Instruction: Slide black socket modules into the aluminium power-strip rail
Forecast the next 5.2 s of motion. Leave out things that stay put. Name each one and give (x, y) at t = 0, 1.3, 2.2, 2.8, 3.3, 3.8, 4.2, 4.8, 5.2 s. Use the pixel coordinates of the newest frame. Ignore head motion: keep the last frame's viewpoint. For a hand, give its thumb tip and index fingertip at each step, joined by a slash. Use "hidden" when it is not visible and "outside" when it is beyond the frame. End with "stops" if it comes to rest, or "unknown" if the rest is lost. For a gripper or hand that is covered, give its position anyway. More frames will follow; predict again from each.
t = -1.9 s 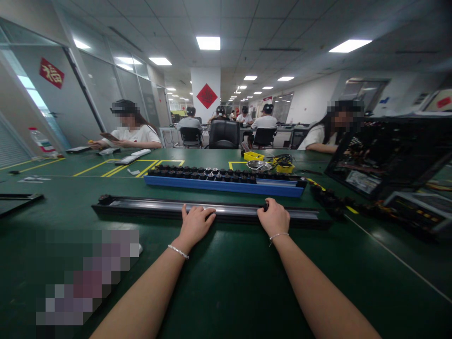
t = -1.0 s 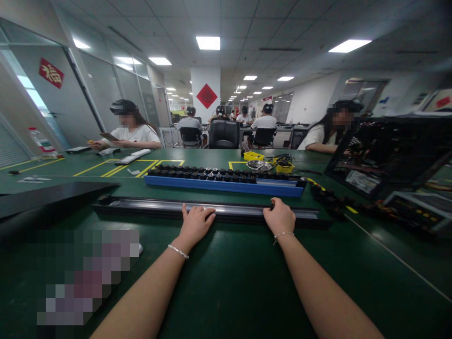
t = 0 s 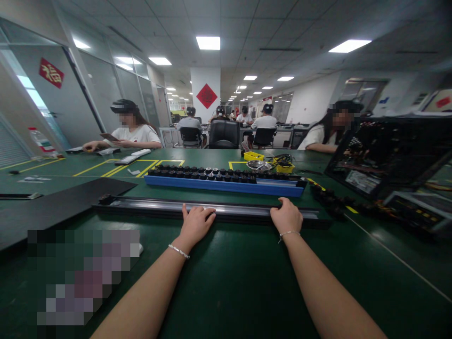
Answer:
black socket module: (282, 207) (289, 207) (295, 208) (299, 208) (305, 209) (311, 209) (314, 210) (320, 209) (325, 209)
right hand: (278, 209)/(280, 199) (285, 209)/(285, 199) (290, 209)/(291, 199) (294, 210)/(296, 199) (299, 209)/(302, 200) (305, 210)/(308, 201) (308, 210)/(312, 202) (313, 211)/(317, 202) (316, 212)/(321, 203)

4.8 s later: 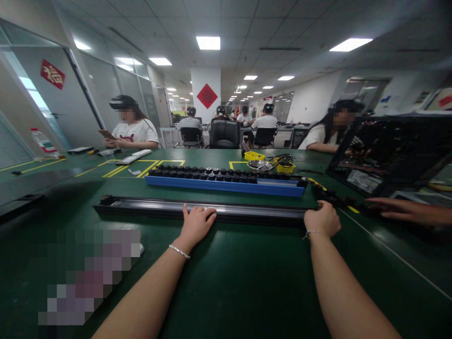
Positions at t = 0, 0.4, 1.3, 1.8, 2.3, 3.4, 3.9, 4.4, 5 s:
black socket module: (321, 209) (326, 209) (333, 212) (346, 218) (359, 223) (363, 220) stops
black socket module: (107, 200) (107, 200) (107, 200) (107, 200) (107, 200) hidden (111, 197) (115, 199) (122, 200)
right hand: (314, 210)/(318, 202) (317, 212)/(323, 203) (325, 211)/(333, 207) unknown

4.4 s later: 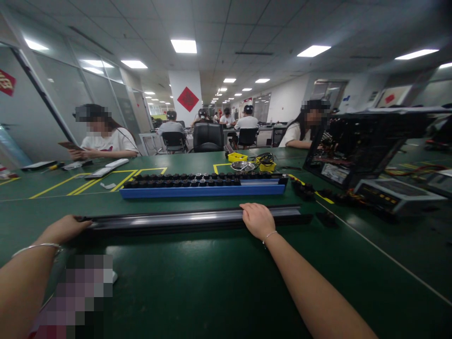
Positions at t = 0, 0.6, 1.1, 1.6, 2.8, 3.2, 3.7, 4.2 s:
black socket module: (79, 221) (88, 221) hidden hidden (112, 220) (116, 220) (119, 220) (125, 220)

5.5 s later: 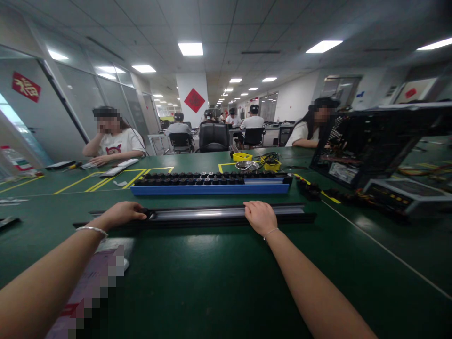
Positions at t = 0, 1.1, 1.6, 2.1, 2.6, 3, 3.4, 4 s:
long aluminium power-strip rail: (196, 217) (197, 217) (197, 217) (204, 223) (215, 236) (214, 234) (215, 232) (211, 232)
black socket module: (148, 214) (159, 213) (169, 213) (171, 217) (187, 229) (192, 228) (205, 226) (218, 226)
left hand: (146, 216)/(143, 213) (156, 215)/(152, 211) (166, 215)/(163, 212) (169, 221)/(166, 217) (186, 232)/(181, 227) (194, 231)/(190, 224) (203, 231)/(202, 225) (211, 237)/(214, 225)
right hand: (247, 207)/(243, 205) (247, 207)/(244, 204) (241, 214)/(239, 215) (242, 228)/(246, 227) (261, 244)/(264, 244) (262, 241)/(263, 239) (262, 239)/(263, 236) (219, 229)/(221, 216)

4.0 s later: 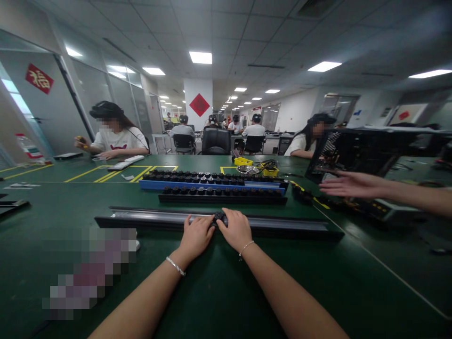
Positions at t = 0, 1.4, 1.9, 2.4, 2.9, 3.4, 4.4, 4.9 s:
long aluminium power-strip rail: (213, 223) (212, 220) (212, 221) (212, 220) (212, 219) (212, 214) (212, 212) (212, 209)
black socket module: (220, 218) (227, 214) (233, 214) (239, 212) (241, 212) (239, 207) (244, 206) (246, 203)
left hand: (213, 226)/(216, 218) (209, 224)/(213, 221) (208, 224)/(212, 221) (208, 223)/(211, 220) (208, 223)/(211, 220) (213, 219)/(211, 206) (211, 217)/(210, 214) (211, 214)/(210, 213)
right hand: (220, 220)/(223, 210) (224, 215)/(226, 211) (231, 214)/(232, 213) (236, 213)/(238, 213) (237, 213)/(241, 212) (235, 208)/(240, 209) (241, 206)/(245, 207) (243, 204)/(246, 206)

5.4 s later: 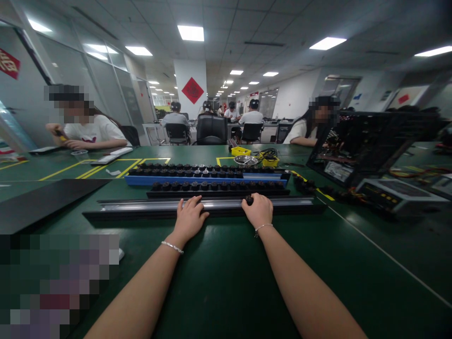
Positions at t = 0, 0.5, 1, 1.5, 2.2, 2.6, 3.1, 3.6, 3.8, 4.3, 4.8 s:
black socket module: (249, 200) (254, 200) (256, 199) (261, 199) (266, 198) (270, 198) (274, 198) (280, 198) (283, 198) (285, 199) (290, 198)
right hand: (245, 200)/(249, 201) (250, 200)/(254, 201) (253, 200)/(256, 200) (257, 201)/(260, 197) (263, 201)/(265, 196) (267, 201)/(269, 195) (271, 201)/(272, 195) (277, 201)/(278, 195) (280, 201)/(282, 195) (280, 201)/(284, 194) (286, 201)/(289, 194)

